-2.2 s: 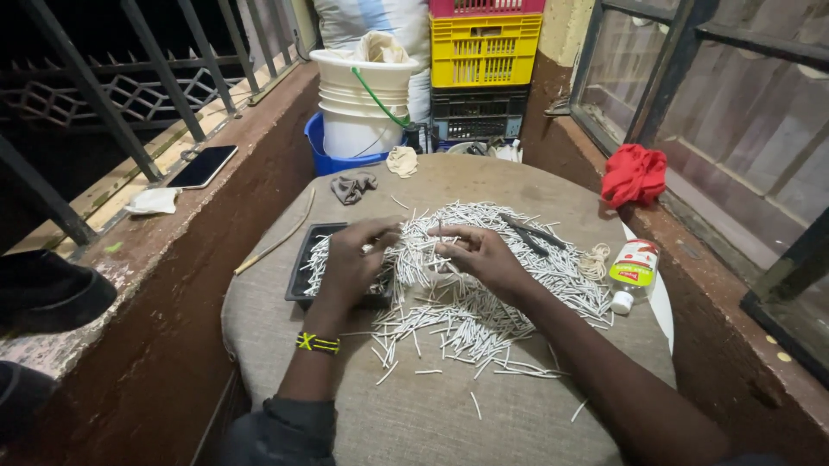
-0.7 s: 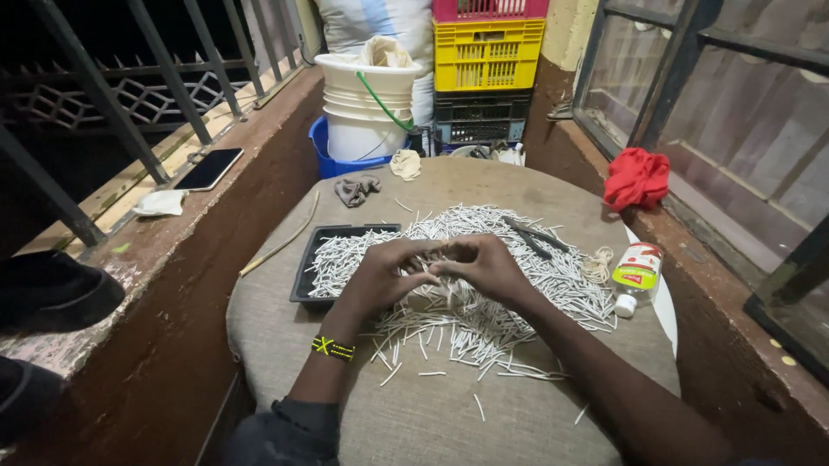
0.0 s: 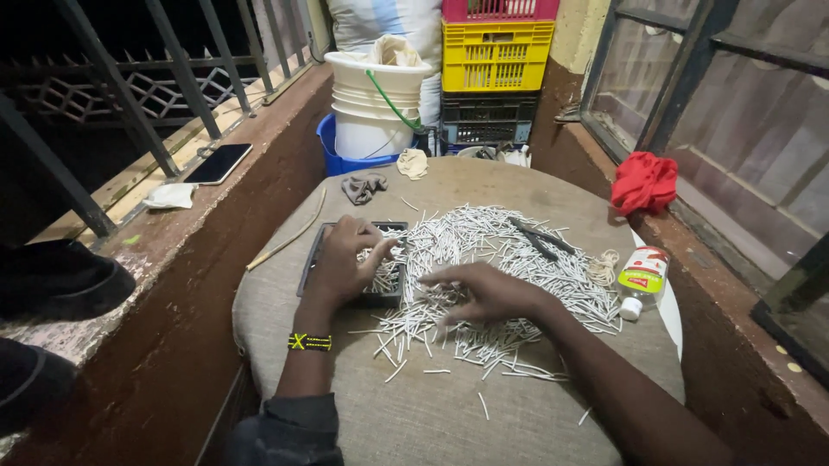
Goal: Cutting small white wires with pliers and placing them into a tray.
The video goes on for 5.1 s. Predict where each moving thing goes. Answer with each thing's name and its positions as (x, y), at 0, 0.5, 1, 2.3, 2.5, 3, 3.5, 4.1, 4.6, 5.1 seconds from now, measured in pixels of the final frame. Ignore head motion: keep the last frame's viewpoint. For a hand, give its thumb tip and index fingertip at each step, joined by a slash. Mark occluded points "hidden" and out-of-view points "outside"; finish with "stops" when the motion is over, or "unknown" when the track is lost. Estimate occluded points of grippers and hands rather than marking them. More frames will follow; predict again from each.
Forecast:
bunch of white wire pieces: hidden (428, 277) (447, 261) (435, 265) (438, 259) (396, 252) hidden hidden hidden hidden
bunch of white wire pieces: hidden hidden hidden hidden hidden hidden hidden (430, 273) (405, 249) hidden
left hand: (394, 244)/(383, 260) (448, 269)/(446, 263) (443, 280)/(454, 259) (445, 286)/(445, 249) (444, 277)/(451, 248) (392, 258)/(392, 250) (408, 249)/(408, 243) (451, 288)/(453, 257) (400, 239)/(403, 235) (396, 252)/(403, 241)
right hand: (436, 326)/(419, 283) (438, 316)/(440, 307) (446, 275)/(441, 239) (454, 277)/(447, 261) (445, 264)/(441, 242) (449, 248)/(439, 233) (462, 351)/(432, 292) (443, 284)/(439, 282) (442, 251)/(433, 243) (405, 357)/(391, 344)

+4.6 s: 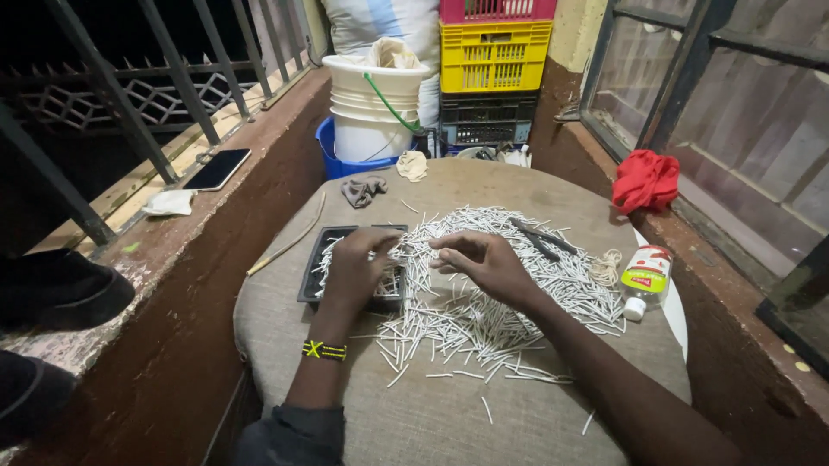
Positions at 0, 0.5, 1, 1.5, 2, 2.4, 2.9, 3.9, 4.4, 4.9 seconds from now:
bunch of white wire pieces: hidden (412, 339) (428, 270) (394, 253) hidden hidden hidden hidden hidden hidden
bunch of white wire pieces: hidden hidden hidden hidden hidden (458, 329) (390, 255) hidden hidden hidden
bunch of white wire pieces: hidden hidden hidden hidden hidden hidden hidden (436, 330) (423, 265) (377, 272)
left hand: (399, 241)/(402, 236) (395, 254)/(402, 243) (443, 287)/(443, 252) (388, 240)/(386, 239) (372, 251)/(377, 242) (395, 254)/(400, 249) (370, 229)/(373, 248) (400, 251)/(400, 243) (417, 270)/(422, 254) (374, 257)/(379, 247)
right hand: (441, 253)/(432, 244) (405, 359)/(391, 347) (444, 278)/(437, 265) (413, 255)/(409, 243) (419, 306)/(406, 276) (469, 352)/(455, 324) (409, 265)/(402, 252) (442, 346)/(430, 328) (431, 265)/(422, 247) (395, 292)/(370, 279)

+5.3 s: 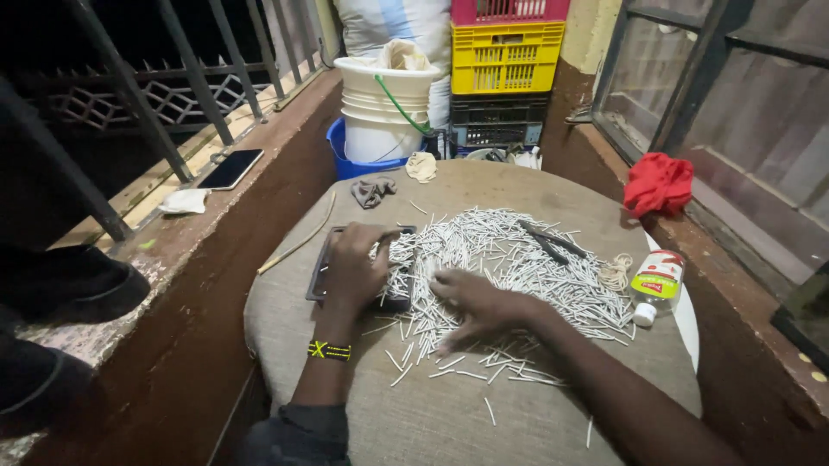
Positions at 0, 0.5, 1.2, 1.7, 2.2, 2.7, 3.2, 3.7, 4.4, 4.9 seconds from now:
bunch of white wire pieces: hidden (419, 289) (388, 267) hidden hidden hidden hidden hidden hidden hidden
bunch of white wire pieces: hidden hidden hidden hidden (438, 258) (412, 236) hidden hidden hidden hidden
bunch of white wire pieces: hidden hidden hidden hidden hidden hidden hidden (422, 261) (414, 237) (386, 259)
left hand: (393, 241)/(395, 236) (421, 257)/(423, 249) (388, 247)/(382, 240) (422, 215)/(421, 215) (437, 250)/(443, 240) (423, 217)/(422, 205) (391, 232)/(391, 228) (424, 233)/(422, 236) (415, 233)/(416, 220) (368, 241)/(377, 250)
right hand: (442, 359)/(423, 290) (433, 329)/(432, 317) (396, 268)/(383, 242) (408, 284)/(419, 248) (452, 294)/(446, 279) (424, 222)/(420, 212) (457, 236)/(458, 209) (430, 300)/(433, 286) (426, 241)/(424, 219) (398, 262)/(382, 235)

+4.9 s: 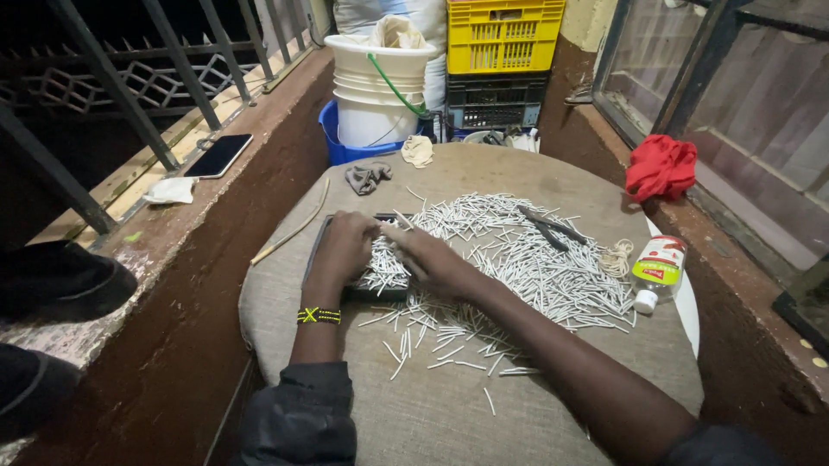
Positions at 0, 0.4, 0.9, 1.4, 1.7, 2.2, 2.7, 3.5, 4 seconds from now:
left hand: (366, 233)/(375, 242) (398, 229)/(411, 225) (388, 227)/(400, 223) (442, 251)/(449, 226) (435, 236)/(435, 219) (382, 233)/(384, 228) (422, 238)/(417, 226) (406, 245)/(406, 236) (401, 226)/(403, 214)
right hand: (398, 255)/(381, 227) (427, 246)/(400, 231) (445, 264)/(446, 231) (453, 242)/(446, 233) (436, 232)/(435, 218) (459, 301)/(445, 251) (457, 260)/(443, 253) (448, 316)/(430, 277) (446, 259)/(442, 262)

